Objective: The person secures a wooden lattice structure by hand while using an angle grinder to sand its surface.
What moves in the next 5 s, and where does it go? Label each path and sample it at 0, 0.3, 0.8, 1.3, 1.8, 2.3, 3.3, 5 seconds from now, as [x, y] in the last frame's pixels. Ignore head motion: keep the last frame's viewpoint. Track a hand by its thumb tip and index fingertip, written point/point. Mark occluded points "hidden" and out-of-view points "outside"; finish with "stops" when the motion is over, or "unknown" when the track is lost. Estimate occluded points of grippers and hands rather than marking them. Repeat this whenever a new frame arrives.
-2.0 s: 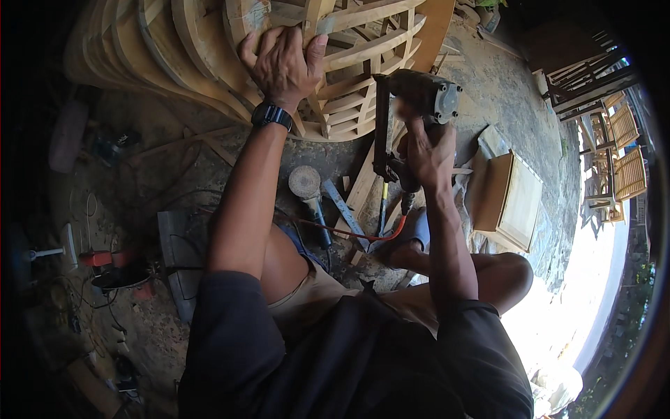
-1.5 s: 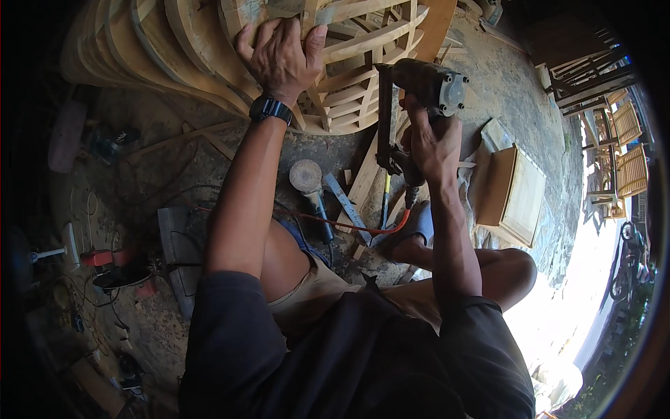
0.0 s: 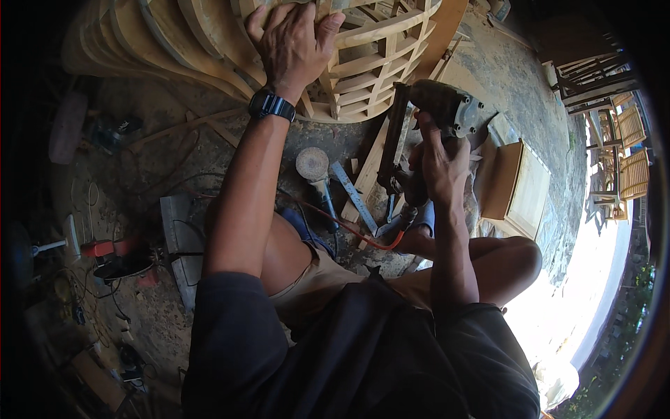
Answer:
pneumatic nail gun: [431, 124] [314, 165] [247, 149] [269, 156] stops
yellow-handled claw hammer: [392, 201] [392, 201] [392, 201] [392, 201] [407, 174] [429, 172] [435, 159] [474, 60]
left hand: [338, 13]/[313, 13] [254, 4]/outside [154, 38]/[166, 24] [210, 1]/outside [349, 19]/outside [385, 37]/[380, 15] [365, 44]/[356, 26] [373, 29]/[376, 5]
right hand: [428, 112]/[417, 127] [315, 178]/[322, 166] [230, 164]/[239, 146] [262, 204]/[257, 191] [388, 196]/[399, 187] [371, 179]/[378, 180] [367, 175]/[368, 160] [420, 68]/[412, 75]

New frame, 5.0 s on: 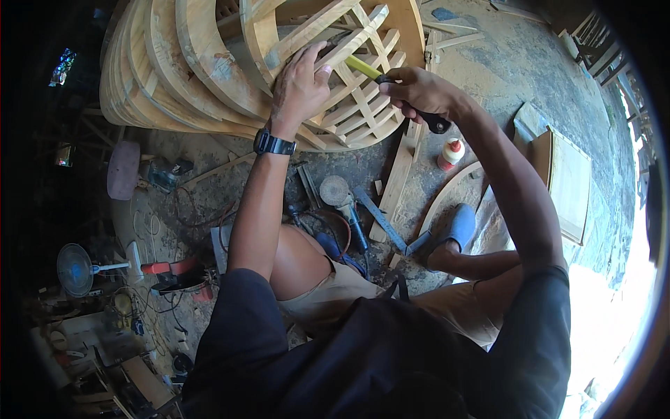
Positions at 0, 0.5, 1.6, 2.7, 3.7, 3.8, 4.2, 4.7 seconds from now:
yellow-handled claw hammer: [368, 70] [368, 71] [369, 65] [369, 59] [371, 56] [370, 52] [365, 54] [376, 59]
left hand: [327, 65]/[323, 42] [321, 64]/[306, 37] [263, 42]/[242, 35] [263, 43]/[235, 39] [262, 45]/[232, 43] [263, 45]/[232, 42] [266, 46]/[234, 43] [268, 50]/[234, 44]
right hand: [380, 86]/[383, 94] [393, 80]/[407, 95] [395, 72]/[405, 80] [401, 67]/[418, 79] [405, 70]/[416, 81] [399, 64]/[411, 75] [387, 65]/[401, 76] [392, 64]/[408, 76]

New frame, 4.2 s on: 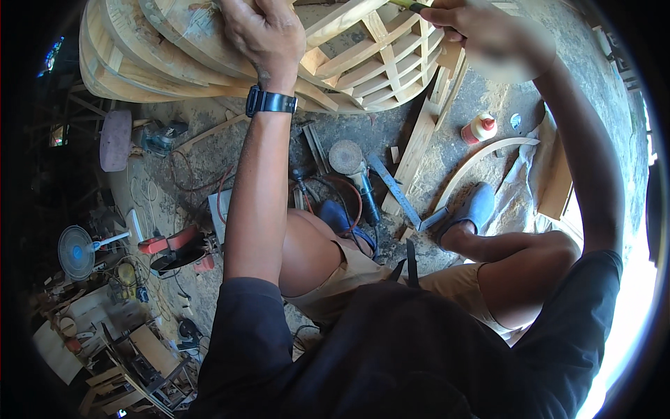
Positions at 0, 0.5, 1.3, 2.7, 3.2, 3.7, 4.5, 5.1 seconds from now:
yellow-handled claw hammer: [406, 3] [420, 11] [432, 19] [423, 16] [419, 23] [424, 17] [417, 11] [417, 28]
right hand: [431, 22]/[447, 38] [439, 21]/[457, 40] [458, 39]/[468, 32] [445, 42]/[455, 42] [453, 42]/[465, 41] [461, 43]/[469, 37] [443, 33]/[457, 39] [457, 63]/[469, 56]

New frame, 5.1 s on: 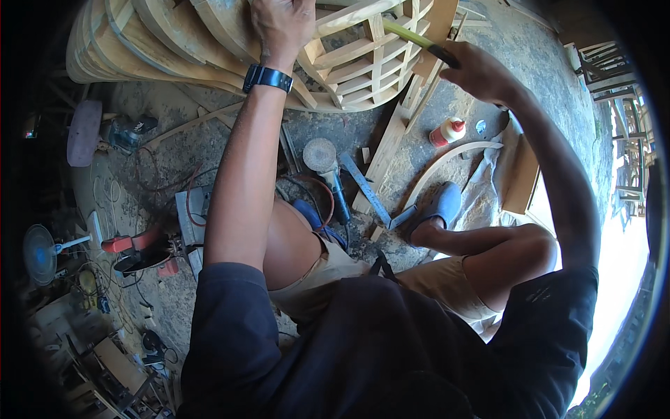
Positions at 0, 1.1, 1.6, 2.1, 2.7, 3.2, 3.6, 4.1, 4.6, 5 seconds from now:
yellow-handled claw hammer: [411, 37] [410, 34] [416, 38] [414, 34] [387, 32] [398, 26] [417, 4] [419, 13] [447, 38] [440, 40]
left hand: outside outside outside outside [358, 12]/outside [361, 14]/outside [361, 18]/outside [358, 13]/[347, 3] [368, 5]/[351, 4] outside/[348, 6]
right hand: [443, 69]/[454, 64] [442, 63]/[449, 61] [448, 66]/[459, 67] [436, 61]/[444, 70] [400, 68]/[400, 60] [412, 52]/[412, 56] [452, 24]/[461, 22] [459, 33]/[458, 23] [496, 52]/[503, 53] [455, 78]/[442, 65]

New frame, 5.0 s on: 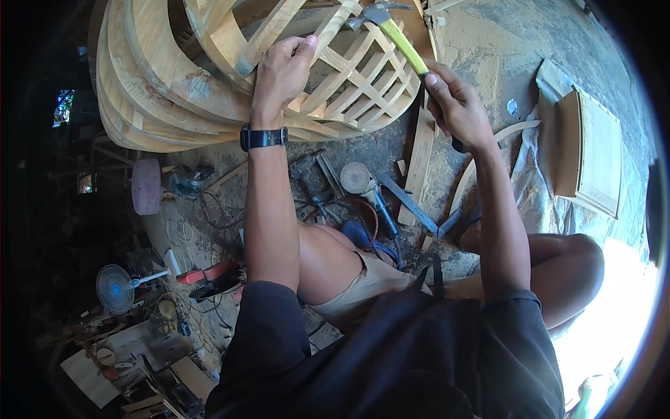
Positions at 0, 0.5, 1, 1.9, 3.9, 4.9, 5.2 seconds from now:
yellow-handled claw hammer: [401, 44] [392, 57] [394, 57] [335, 116] [424, 126] [439, 182] [439, 182]
left hand: [313, 37]/[309, 48] [311, 37]/[307, 52] [313, 36]/[309, 50] [299, 41]/[304, 42] [325, 46]/[311, 51] [179, 191]/[182, 177] [191, 192]/[196, 171]
right hand: [429, 78]/[417, 67] [423, 85]/[414, 76] [422, 85]/[414, 75] [355, 148]/[356, 131] [422, 145]/[425, 152] [359, 213]/[361, 208] [311, 209]/[317, 191]

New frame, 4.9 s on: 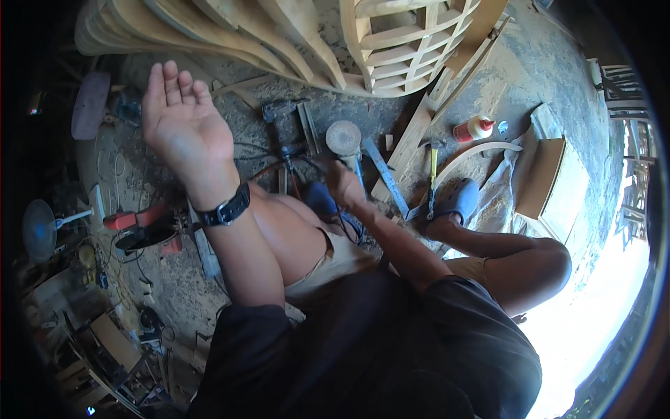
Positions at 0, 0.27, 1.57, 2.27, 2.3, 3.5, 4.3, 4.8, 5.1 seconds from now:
pneumatic nail gun: [289, 126] [289, 126] [436, 70] [505, 50] [505, 48] [509, 44] [503, 46] [503, 81] [412, 128]
left hand: [149, 85]/[159, 69] [172, 88]/[186, 62] [240, 36]/[245, 23] [361, 8]/outside [361, 8]/outside [357, 7]/[345, 1] [356, 7]/outside [338, 9]/outside [169, 43]/[189, 14]
right hand: [331, 176]/[333, 171] [275, 160]/[285, 142] [454, 111]/[442, 87] [504, 55]/[510, 48] [504, 56]/[511, 48] [509, 50]/[517, 46] [505, 51]/[511, 53] [502, 87]/[506, 82] [416, 155]/[410, 122]

